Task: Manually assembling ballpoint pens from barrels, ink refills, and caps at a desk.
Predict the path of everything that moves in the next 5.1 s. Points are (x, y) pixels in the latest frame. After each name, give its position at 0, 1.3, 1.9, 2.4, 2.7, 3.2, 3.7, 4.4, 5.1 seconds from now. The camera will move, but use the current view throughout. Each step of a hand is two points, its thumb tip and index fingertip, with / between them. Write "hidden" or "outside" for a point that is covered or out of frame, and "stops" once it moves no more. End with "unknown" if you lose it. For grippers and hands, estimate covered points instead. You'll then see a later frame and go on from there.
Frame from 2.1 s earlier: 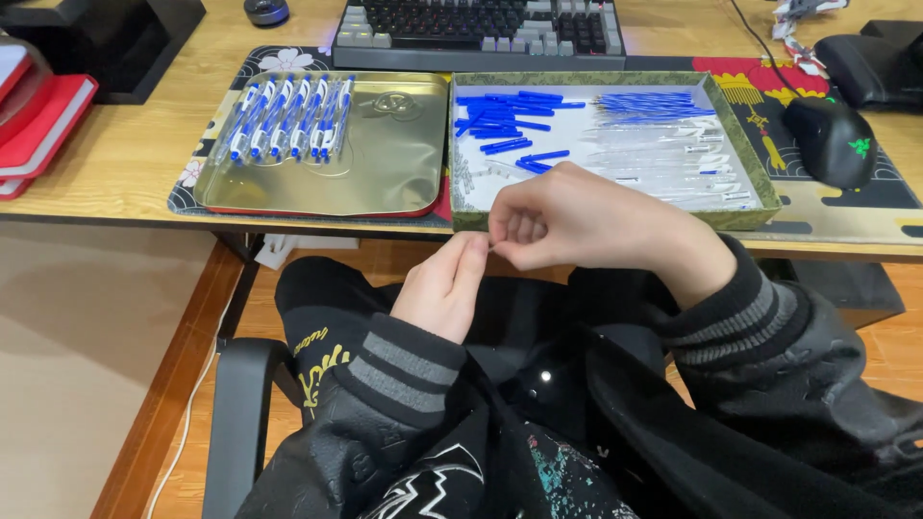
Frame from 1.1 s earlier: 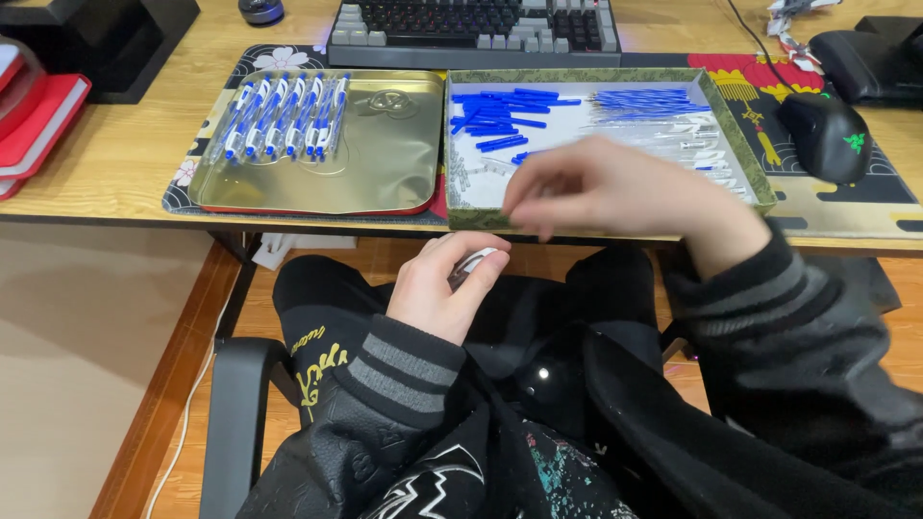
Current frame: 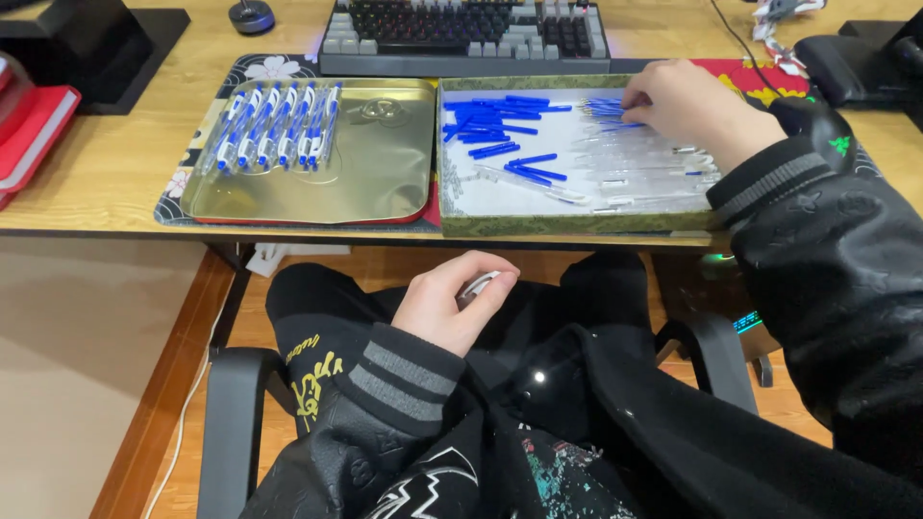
clear pen barrel with white clip: (477, 285) (463, 273) (459, 271) (472, 282) (470, 280) (474, 285) (476, 283) (461, 280) (461, 284)
thin blue ink refill: (620, 124) (511, 257) hidden hidden hidden hidden hidden hidden hidden
black computer mouse: (818, 133) (818, 133) (818, 133) (806, 137) (803, 135) (800, 133) (799, 129) (814, 148) (814, 148)
left hand: (508, 279)/(516, 280) (492, 267)/(494, 267) (487, 264)/(488, 263) (502, 274)/(502, 277) (501, 275)/(502, 278) (504, 279)/(504, 281) (506, 280)/(507, 272) (487, 274)/(497, 260) (490, 276)/(500, 266)
right hand: (627, 116)/(626, 107) (532, 251)/(522, 263) (643, 111)/(621, 114) (793, 152)/(833, 106) (784, 143)/(807, 99) (786, 138)/(801, 101) (781, 105)/(800, 79) (505, 137)/(498, 123) (544, 118)/(518, 115)

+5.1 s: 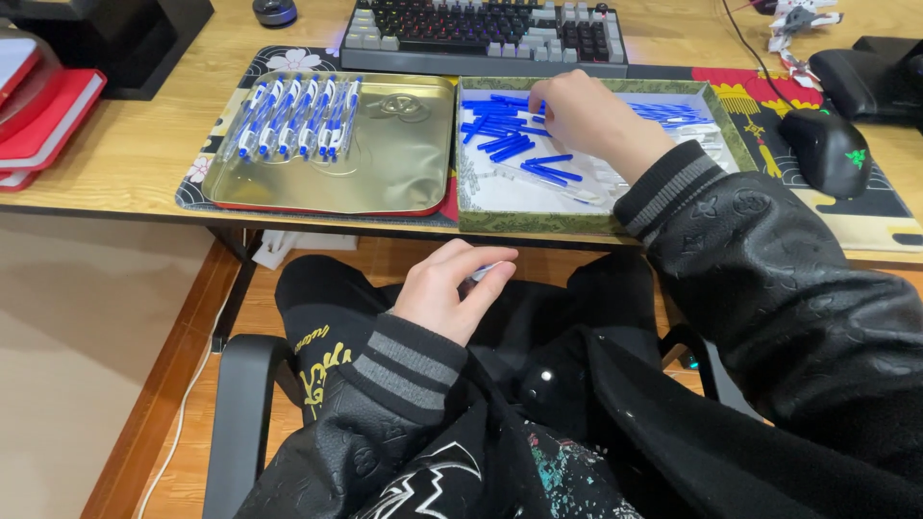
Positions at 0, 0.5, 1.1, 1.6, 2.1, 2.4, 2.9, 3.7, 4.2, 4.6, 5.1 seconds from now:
clear pen barrel with white clip: (477, 274) (463, 264) (497, 279) (488, 276) (491, 270) hidden hidden (532, 255) (568, 278) (551, 283) (504, 232)
blue pen plunger cap: hidden hidden (557, 256) (536, 240) (516, 252) (511, 247) hidden hidden hidden hidden (525, 214)
left hand: (506, 266)/(516, 258) (491, 249)/(498, 237) (524, 270)/(528, 258) (515, 264)/(517, 250) (517, 261)/(511, 248) (509, 252)/(507, 246) (503, 253)/(507, 250) (511, 262)/(521, 254) (542, 290)/(544, 280) (543, 289)/(539, 284) (486, 243)/(485, 232)
right hand: (561, 115)/(536, 111) (534, 145)/(510, 145) (546, 251)/(526, 260) (547, 242)/(534, 224) (530, 254)/(514, 241) (535, 262)/(506, 237) (531, 277)/(501, 240) (558, 234)/(545, 217) (519, 253)/(508, 201) (547, 241)/(527, 205) (568, 232)/(545, 200)

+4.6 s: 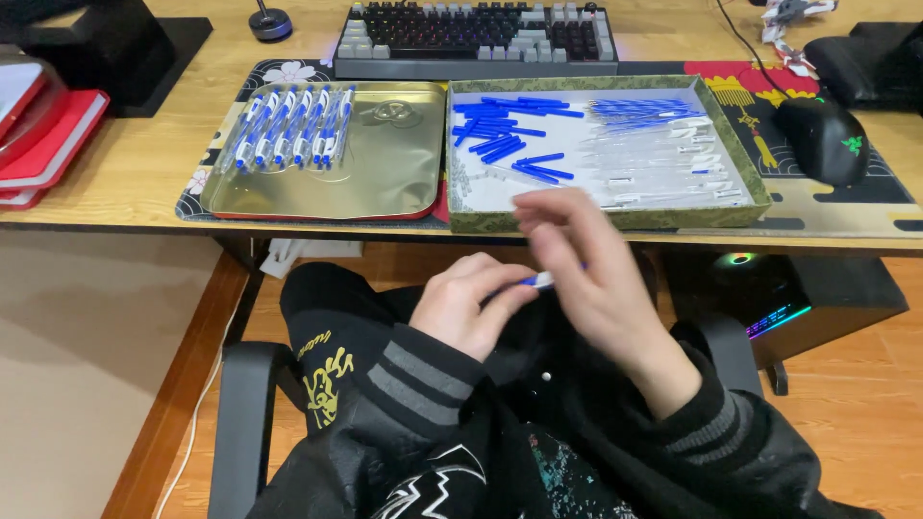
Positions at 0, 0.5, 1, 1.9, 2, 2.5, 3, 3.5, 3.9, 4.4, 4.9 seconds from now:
clear pen barrel with white clip: (531, 281) (484, 233) (365, 127) (405, 149) (410, 149) (405, 139) (368, 122) (346, 123) (346, 137) stops
blue pen plunger cap: hidden (510, 214) (324, 67) hidden hidden hidden hidden hidden hidden hidden hidden
black computer mouse: (822, 140) (822, 140) (822, 140) (814, 111) (812, 106) (796, 110) (793, 117) (795, 116) (798, 119) (790, 153) (790, 153)
left hand: (530, 288)/(526, 284) (472, 244)/(471, 234) (372, 119)/(352, 105) (394, 166)/(395, 159) (395, 172)/(397, 165) (407, 179)/(405, 170) (409, 178)/(388, 151) (397, 179)/(370, 156) (420, 191)/(401, 160) (453, 253)/(454, 201) (460, 268)/(466, 221)
right hand: (526, 240)/(507, 205) (548, 231)/(525, 199) (532, 245)/(507, 219) (810, 119)/(835, 89) (804, 119)/(831, 86) (793, 137)/(817, 92) (796, 144)/(813, 102) (800, 142)/(819, 100) (800, 136)/(839, 92) (651, 196)/(648, 183) (646, 197)/(644, 194)

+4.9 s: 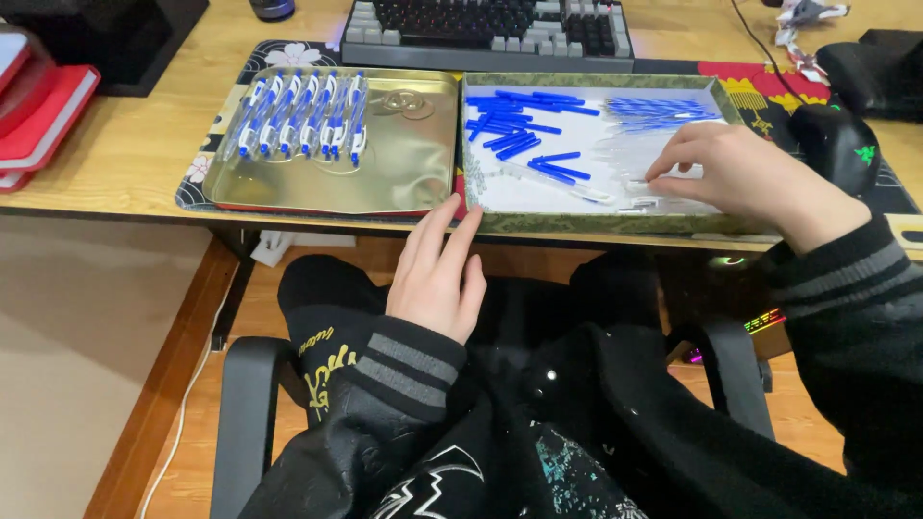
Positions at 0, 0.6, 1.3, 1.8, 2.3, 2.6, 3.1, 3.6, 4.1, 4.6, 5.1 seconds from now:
black computer mouse: (834, 147) (834, 147) (834, 147) (834, 147) (834, 147) (834, 147) (804, 139) (829, 141) stops
clear pen barrel with white clip: (643, 183) (565, 153) (461, 216) (491, 187) (474, 173) (459, 218) (484, 247) (512, 259) (508, 261) (501, 265) (502, 265)
left hand: (471, 255)/(478, 208) (513, 255)/(489, 191) (392, 203)/(422, 203) (456, 234)/(481, 206) (447, 232)/(471, 205) (464, 256)/(480, 199) (479, 237)/(526, 246) (504, 259)/(525, 251) (516, 268)/(522, 231) stops
right hand: (655, 186)/(653, 182) (603, 159)/(611, 131) (487, 192)/(479, 179) (468, 211)/(470, 210) (552, 99)/(546, 105) (795, 56)/(800, 62) (808, 93)/(819, 100) (561, 237)/(560, 239) (555, 246)/(544, 241) (548, 243)/(537, 237) (530, 243)/(526, 239)

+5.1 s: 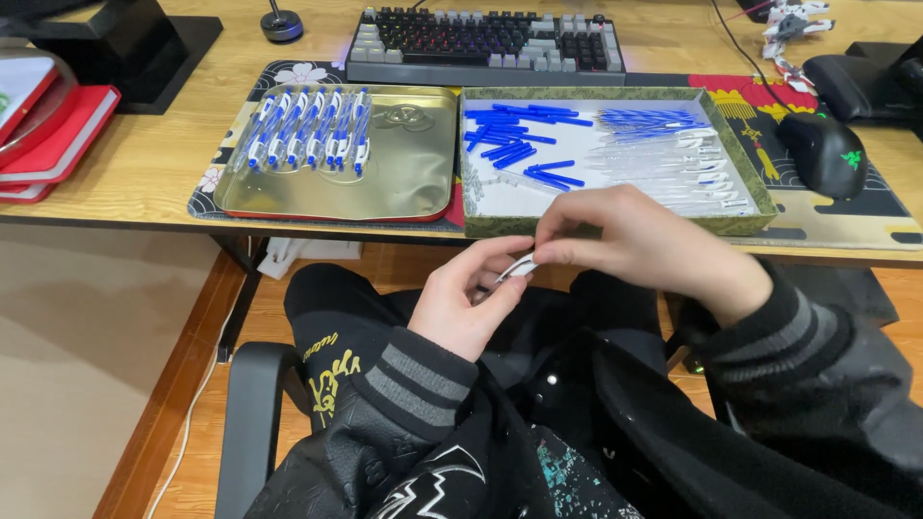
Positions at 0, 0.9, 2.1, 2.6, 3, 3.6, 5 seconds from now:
black computer mouse: (822, 154) (822, 154) (822, 154) (822, 154) (803, 152) (839, 155) (839, 155)
clear pen barrel with white clip: (511, 271) (520, 274) (483, 269) (470, 269) (482, 273) stops
thin blue ink refill: hidden (635, 126) (553, 241) hidden hidden hidden hidden
left hand: (520, 279)/(529, 241) (526, 285)/(540, 253) (513, 264)/(511, 256) (499, 261)/(500, 257) (512, 265)/(512, 265) (516, 272)/(516, 273) (508, 266)/(514, 254)
right hand: (539, 249)/(534, 245) (655, 125)/(649, 123) (563, 226)/(545, 237) (628, 110)/(613, 110) (784, 129)/(797, 122) (598, 119)/(593, 108) (543, 133)/(513, 124)

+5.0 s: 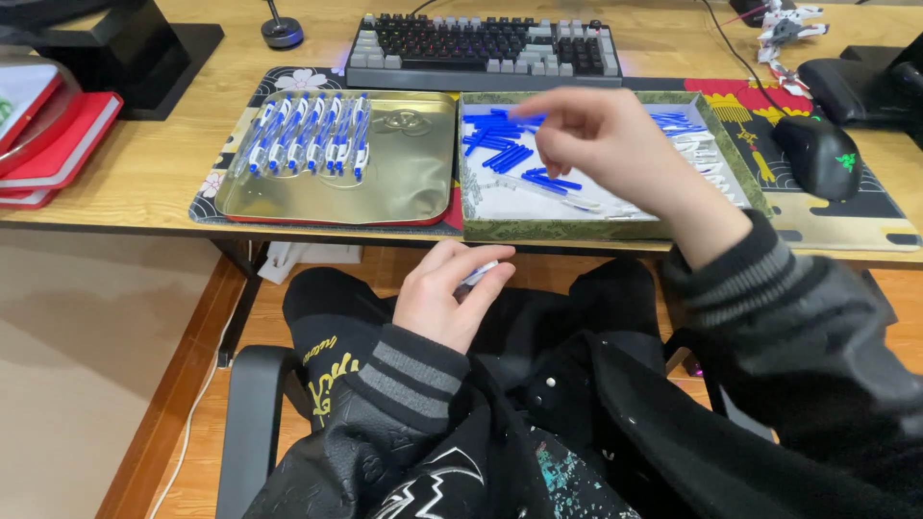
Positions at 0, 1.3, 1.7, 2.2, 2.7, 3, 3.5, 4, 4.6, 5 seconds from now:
clear pen barrel with white clip: (477, 274) (503, 288) (512, 281) (524, 272) (526, 283) (527, 281) (540, 274) (524, 267) (529, 270) (530, 279)
blue pen plunger cap: hidden (539, 265) (527, 272) (553, 255) (566, 274) (570, 268) (578, 257) (565, 246) (575, 249) hidden
left hand: (505, 266)/(512, 254) (526, 282)/(525, 270) (529, 280)/(526, 274) (526, 287)/(532, 272) (530, 290)/(536, 270) (531, 290)/(540, 266) (532, 283)/(545, 259) (527, 275)/(532, 252) (528, 278)/(536, 254) (526, 284)/(540, 260)
right hand: (539, 135)/(510, 125) (557, 260)/(542, 247) (535, 274)/(529, 268) (559, 258)/(555, 249) (579, 255)/(523, 271) (580, 246)/(529, 270) (586, 233)/(540, 259) (593, 227)/(537, 239) (591, 227)/(536, 243) (576, 253)/(553, 267)

